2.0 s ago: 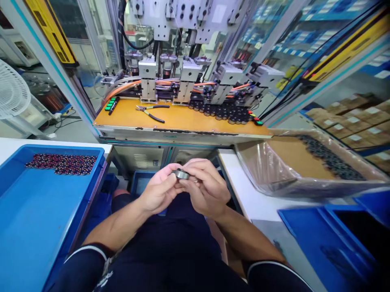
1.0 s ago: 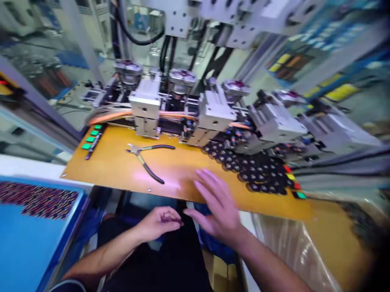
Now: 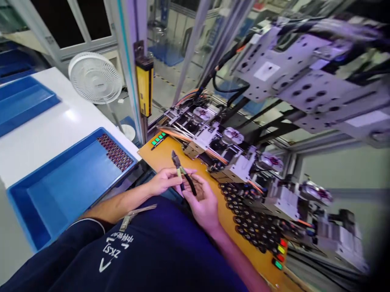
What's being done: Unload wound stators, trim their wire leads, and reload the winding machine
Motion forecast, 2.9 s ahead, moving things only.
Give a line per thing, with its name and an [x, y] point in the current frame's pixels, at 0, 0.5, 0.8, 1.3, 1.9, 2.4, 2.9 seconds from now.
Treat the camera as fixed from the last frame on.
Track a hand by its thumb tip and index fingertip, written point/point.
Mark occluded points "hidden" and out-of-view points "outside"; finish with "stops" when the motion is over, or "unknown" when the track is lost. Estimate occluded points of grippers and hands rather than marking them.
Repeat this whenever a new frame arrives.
black-handled wire cutters: [182, 172] [221, 161] [250, 119] [231, 109] [229, 111] [234, 107] [281, 139]
left hand: [184, 180]/[194, 175] [189, 175]/[188, 166] [179, 168]/[175, 169] [175, 162]/[177, 163] [174, 164]/[171, 167] stops
right hand: [186, 187]/[186, 173] [233, 168]/[207, 158] [255, 111]/[234, 115] [221, 101]/[224, 114] [217, 108]/[221, 115] [225, 103]/[225, 109] [265, 133]/[271, 140]

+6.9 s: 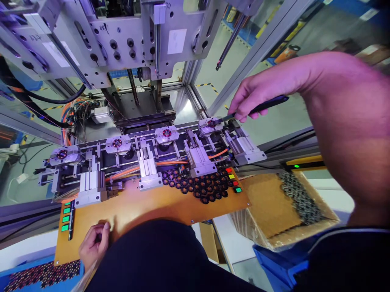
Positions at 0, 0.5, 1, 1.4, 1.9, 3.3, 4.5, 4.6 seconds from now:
black-handled wire cutters: [250, 109] [159, 214] [146, 210] stops
copper-wound stator: [62, 153] [62, 153] [62, 153] [59, 159] [70, 155] [103, 221] stops
copper-wound stator: [117, 143] [117, 143] [117, 143] [116, 145] [121, 142] [115, 215] stops
copper-wound stator: [166, 133] [166, 133] [166, 133] hidden hidden [163, 134] [97, 235] [97, 235]
copper-wound stator: [211, 123] [211, 123] [211, 123] hidden hidden [208, 124] [107, 232] [107, 232]
left hand: [107, 227]/[107, 232] [128, 229]/[130, 225] [121, 235]/[125, 231] [54, 174]/[53, 163] [67, 164]/[66, 158] [164, 147]/[165, 138] [91, 258]/[88, 255] [90, 262]/[87, 258]
right hand: [254, 84]/[245, 113] [160, 226]/[151, 213] [150, 217]/[159, 220] [119, 159]/[116, 152] [113, 155]/[115, 150] [212, 132]/[208, 126] [164, 210]/[165, 202] [173, 205]/[173, 198]

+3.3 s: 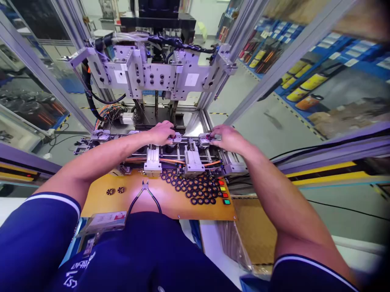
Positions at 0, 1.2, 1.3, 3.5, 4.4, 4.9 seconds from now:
copper-wound stator: [173, 135] [105, 198] stops
copper-wound stator: [209, 136] [113, 198] stops
bare black stator core: hidden hidden [173, 190] hidden [100, 134] [100, 134]
left hand: [171, 144]/[173, 139] [98, 209]/[96, 206] [97, 210]/[96, 207] [110, 195]/[101, 184] [108, 150]/[100, 131] [121, 198]/[119, 180]
right hand: [210, 143]/[208, 138] [159, 194]/[161, 189] [167, 192]/[168, 188] unknown

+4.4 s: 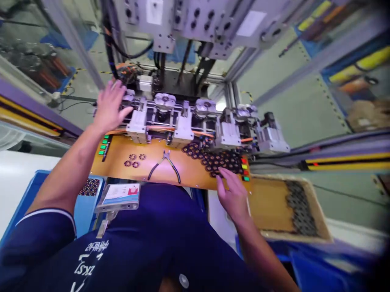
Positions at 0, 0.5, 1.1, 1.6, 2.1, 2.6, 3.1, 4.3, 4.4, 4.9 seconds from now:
bare black stator core: hidden [214, 175] [161, 163] [165, 93] [167, 99] stops
bare black stator core: hidden hidden hidden hidden hidden hidden hidden [196, 171] [190, 169] [217, 100]
left hand: [136, 113]/[125, 90] [156, 163]/[155, 145] [163, 167]/[166, 156] [126, 155]/[120, 146] [126, 158]/[122, 151] [126, 157]/[124, 152] [148, 117]/[150, 102] [193, 179]/[196, 167] [191, 176]/[195, 164] [156, 157]/[155, 144]
right hand: [217, 178]/[215, 169] [211, 177]/[208, 176] [164, 168]/[161, 168] [167, 95]/[166, 98] [165, 100]/[168, 103] [170, 101]/[167, 104] [190, 86]/[176, 72] [198, 175]/[196, 172] [193, 174]/[191, 171] [216, 108]/[214, 107]

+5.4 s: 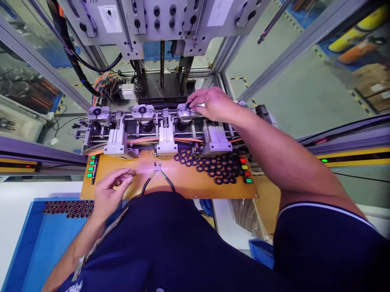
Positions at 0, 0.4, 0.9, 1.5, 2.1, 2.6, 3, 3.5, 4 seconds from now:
bare black stator core: hidden hidden hidden [220, 184] [199, 199] [230, 132] [244, 101] [239, 102] [240, 102]
left hand: [131, 179]/[130, 170] [130, 180]/[129, 171] [178, 132]/[182, 116] [191, 128]/[196, 106] [198, 209]/[202, 192] [152, 193]/[151, 173] [121, 186]/[117, 176] [127, 184]/[124, 174] [125, 185]/[122, 177]
right hand: [192, 108]/[188, 109] [197, 111]/[187, 112] [236, 136]/[234, 115] [221, 188]/[221, 182] [202, 208]/[202, 208] [228, 139]/[225, 139] [245, 104]/[239, 105] [245, 105]/[236, 107] [251, 107]/[235, 106]

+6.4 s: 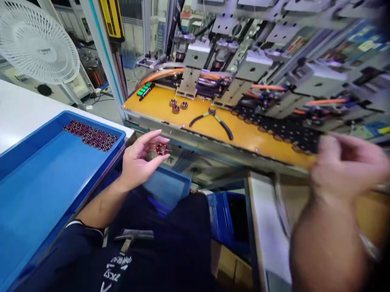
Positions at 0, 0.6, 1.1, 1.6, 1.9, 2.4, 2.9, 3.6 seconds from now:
copper-wound stator: [161, 149] [155, 243] [175, 222] [170, 216] [167, 218] [171, 218] [174, 232] [174, 232]
left hand: [168, 156]/[161, 129] [161, 264]/[145, 222] [177, 240]/[179, 210] [170, 249]/[171, 201] [165, 238]/[163, 208] [172, 235]/[176, 217] [174, 247]/[179, 227] [174, 250]/[179, 226]

